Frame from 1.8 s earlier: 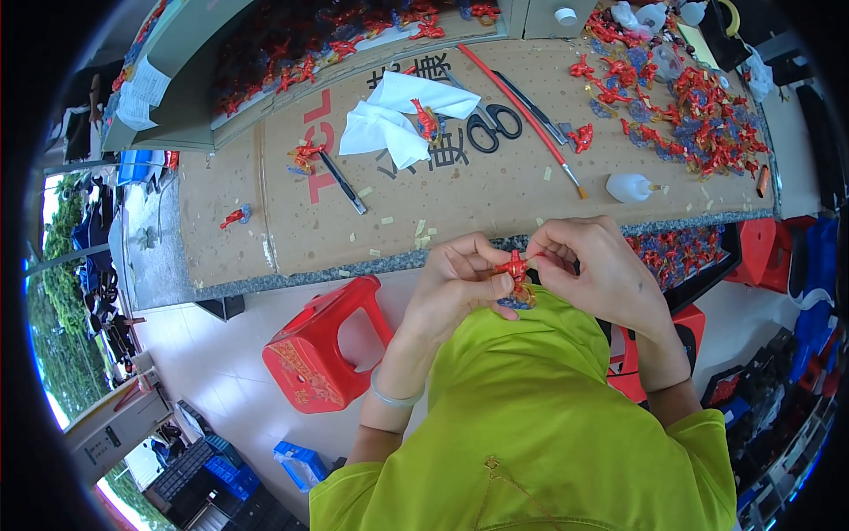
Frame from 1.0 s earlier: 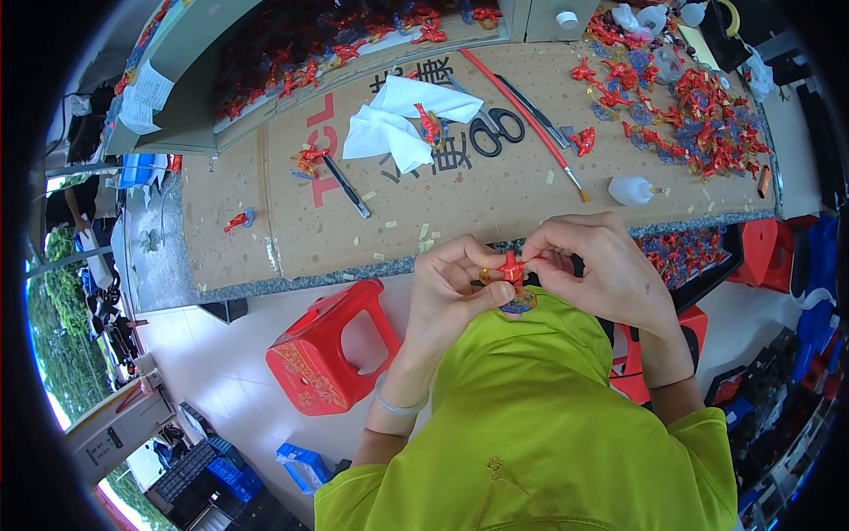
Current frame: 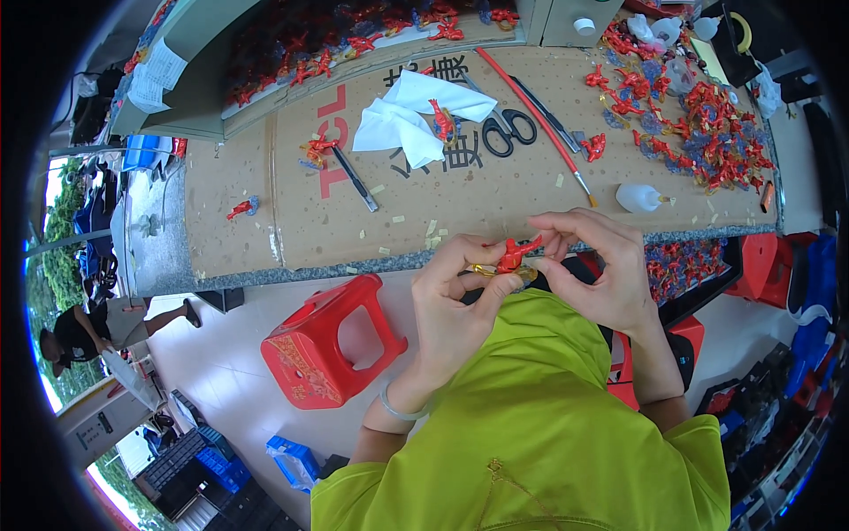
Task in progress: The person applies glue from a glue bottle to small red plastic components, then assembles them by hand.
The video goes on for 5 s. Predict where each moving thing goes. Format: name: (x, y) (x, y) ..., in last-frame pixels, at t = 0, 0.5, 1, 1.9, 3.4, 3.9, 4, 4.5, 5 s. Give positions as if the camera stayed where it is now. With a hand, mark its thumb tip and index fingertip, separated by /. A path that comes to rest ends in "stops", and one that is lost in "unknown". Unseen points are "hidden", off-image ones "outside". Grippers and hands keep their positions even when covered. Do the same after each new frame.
red plastic figurine with amber trim and blue base: (513, 262) (513, 263) (508, 264) (545, 247) (540, 235) (539, 244) (542, 261) (517, 282) (521, 272)
left hand: (516, 278)/(497, 253) (519, 282)/(503, 257) (508, 278)/(495, 266) (529, 293)/(510, 280) (525, 284)/(501, 278) (528, 295)/(504, 289) (524, 304)/(505, 295) (517, 300)/(501, 292) (519, 288)/(502, 273)
right hand: (548, 259)/(541, 223) (539, 257)/(540, 246) (535, 259)/(536, 248) (582, 234)/(575, 221) (581, 216)/(572, 201) (581, 227)/(574, 212) (579, 245)/(572, 231) (549, 275)/(550, 262) (547, 268)/(550, 253)

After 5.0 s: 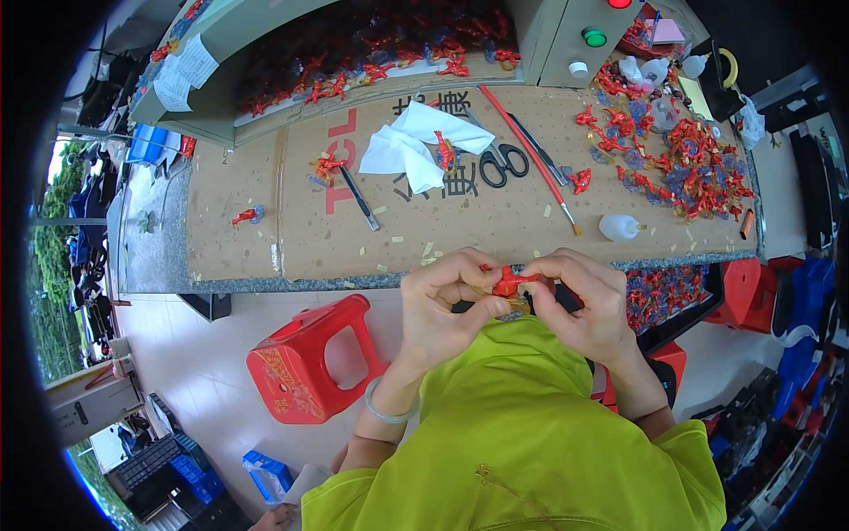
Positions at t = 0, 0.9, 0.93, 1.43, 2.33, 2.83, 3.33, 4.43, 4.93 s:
red plastic figurine with amber trim and blue base: (509, 287) (477, 292) (480, 286) (504, 287) (472, 271) (471, 268) (477, 274) (500, 281) (501, 281)
left hand: (507, 302)/(493, 288) (483, 299)/(461, 280) (482, 298)/(459, 279) (497, 302)/(474, 279) (469, 288)/(451, 266) (469, 287)/(452, 266) (471, 290)/(458, 270) (501, 293)/(489, 278) (501, 293)/(491, 274)
right hand: (533, 284)/(536, 270) (508, 287)/(512, 278) (509, 287)/(513, 278) (531, 295)/(535, 291) (500, 275)/(504, 267) (499, 274)/(503, 265) (501, 279)/(504, 269) (525, 278)/(526, 265) (529, 277)/(526, 264)

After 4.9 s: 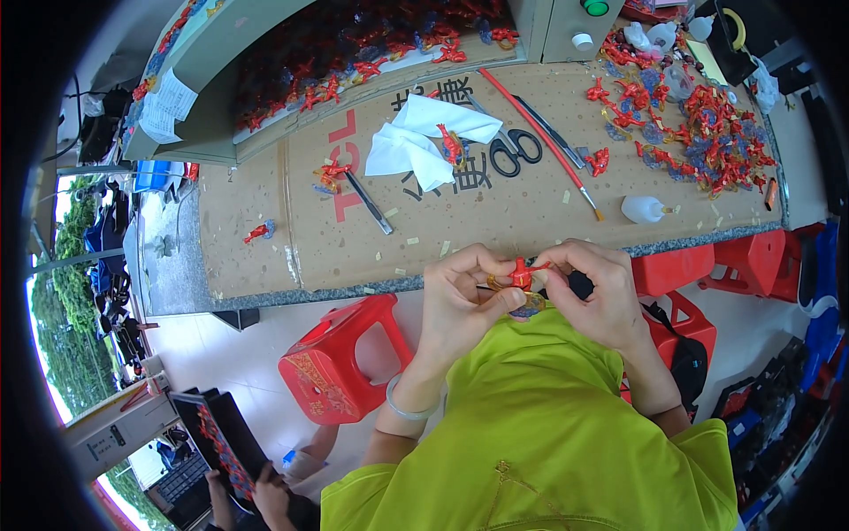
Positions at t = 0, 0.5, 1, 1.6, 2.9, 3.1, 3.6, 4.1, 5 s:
red plastic figurine with amber trim and blue base: (523, 281) (523, 287) (524, 284) (518, 286) (509, 278) (516, 283) (515, 282) (518, 266) (516, 247)
left hand: (523, 293)/(512, 275) (527, 300)/(513, 283) (525, 300)/(514, 280) (521, 304)/(510, 281) (507, 289)/(486, 237) (503, 286)/(496, 242) (493, 263)/(519, 250) (513, 281)/(504, 238) (522, 282)/(478, 232)
right hand: (552, 275)/(547, 262) (554, 282)/(548, 269) (550, 277)/(548, 265) (545, 273)/(541, 264) (544, 262)/(530, 244) (532, 271)/(516, 249) (526, 276)/(521, 260) (532, 261)/(530, 253) (533, 273)/(525, 249)

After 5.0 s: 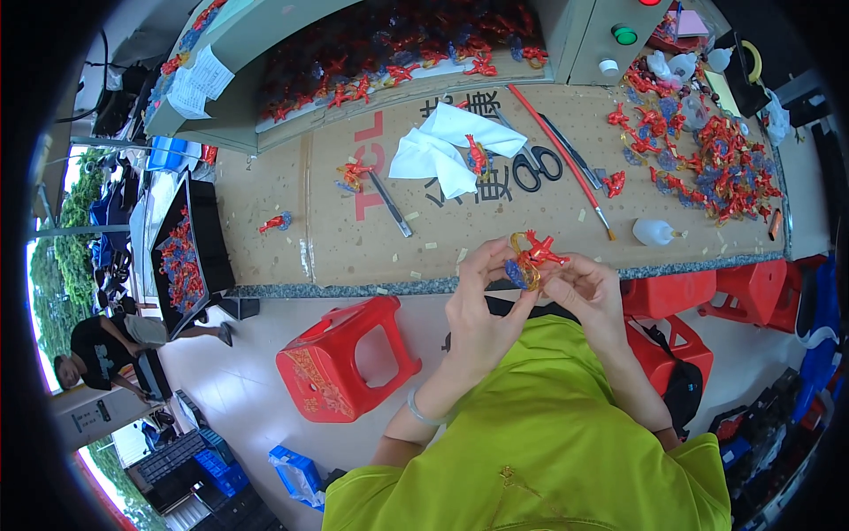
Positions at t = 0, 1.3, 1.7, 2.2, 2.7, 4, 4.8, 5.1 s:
red plastic figurine with amber trim and blue base: (533, 258) (518, 255) (514, 258) (510, 262) (511, 261) (528, 247) stops
white glue bottle with yellow tip: (653, 232) (653, 232) (653, 232) (653, 232) (653, 232) (614, 281) (604, 280) (598, 294)
left hand: (535, 292)/(499, 240) (512, 273)/(514, 248) (509, 276)/(511, 251) (511, 284)/(505, 256) (507, 281)/(501, 257) (526, 268)/(529, 242) (528, 270)/(522, 244) (523, 267)/(519, 244)
right hand: (547, 284)/(541, 261) (539, 282)/(539, 270) (538, 283)/(538, 271) (534, 284)/(535, 270) (537, 283)/(537, 270) (609, 292)/(612, 267) (591, 293)/(601, 266) (581, 303)/(602, 270)

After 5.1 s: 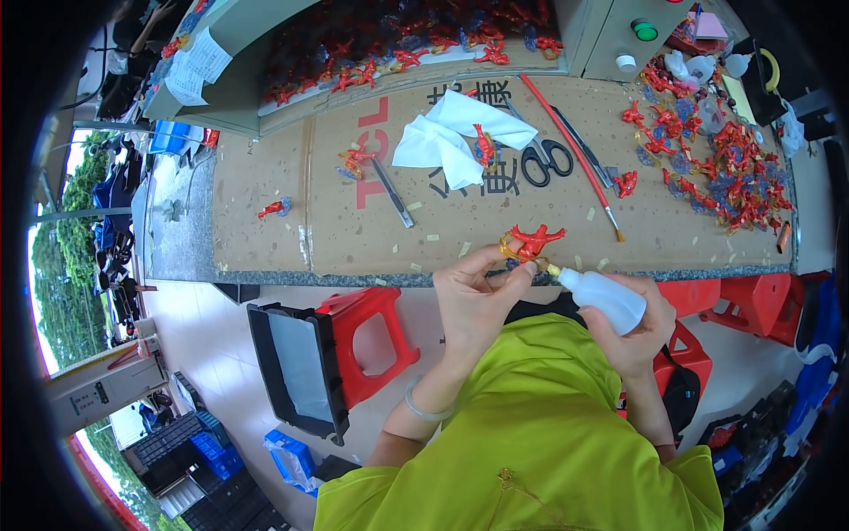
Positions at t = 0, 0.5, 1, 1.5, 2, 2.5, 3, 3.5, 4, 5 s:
red plastic figurine with amber trim and blue base: (529, 247) (527, 240) (531, 246) (525, 246) (551, 274) (549, 272) (559, 270) (543, 254) (531, 247) (534, 245)
white glue bottle with yellow tip: (605, 300) (640, 299) (667, 239) (662, 237) (666, 237) (666, 237) (666, 237) (666, 237) (658, 251) (607, 307)
left hand: (528, 266)/(526, 243) (523, 263)/(521, 240) (515, 265)/(523, 246) (504, 263)/(522, 245) (540, 289)/(543, 269) (534, 290)/(539, 269) (544, 285)/(548, 268) (538, 278)/(533, 261) (528, 270)/(518, 256) (523, 266)/(518, 255)
right hand: (586, 307)/(611, 275) (626, 310)/(642, 274) (654, 241)/(666, 218) (654, 245)/(674, 221) (596, 271)/(595, 248) (569, 271)/(568, 261) (575, 269)/(574, 256) (674, 253)/(719, 242) (646, 255)/(665, 228) (585, 316)/(612, 284)

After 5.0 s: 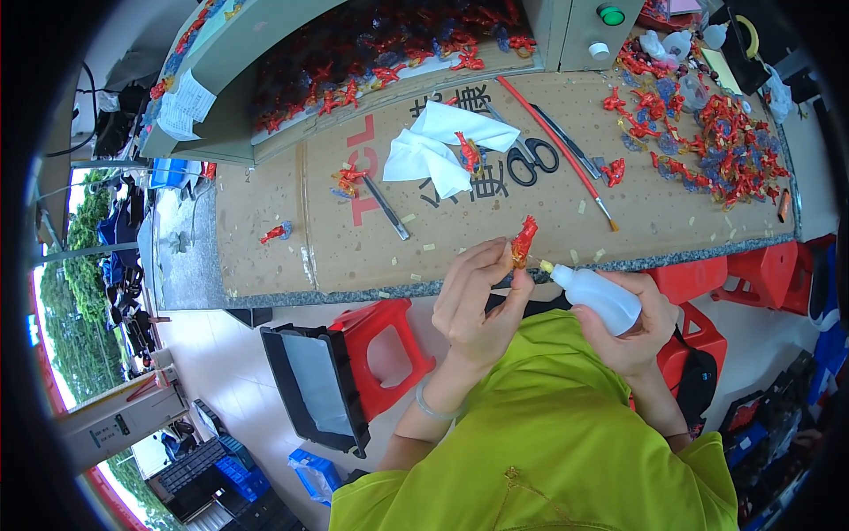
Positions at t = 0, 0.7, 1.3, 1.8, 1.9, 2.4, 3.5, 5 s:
red plastic figurine with amber trim and blue base: (523, 244) (515, 249) (543, 266) (557, 280) (559, 277) (561, 271) (549, 257) (548, 257)
white glue bottle with yellow tip: (600, 299) (645, 249) (659, 215) stops
left hand: (515, 266)/(507, 256) (513, 274)/(499, 261) (535, 285)/(529, 269) (551, 298)/(551, 285) (553, 296)/(554, 284) (555, 288)/(559, 274) (545, 272)/(549, 264) (543, 274)/(546, 264)
right hand: (581, 310)/(604, 275) (631, 263)/(640, 229) (633, 274)/(649, 245) (575, 280)/(578, 269) (576, 279)/(580, 268) (580, 272)/(583, 262) (567, 259)/(571, 248) (566, 257)/(568, 250)

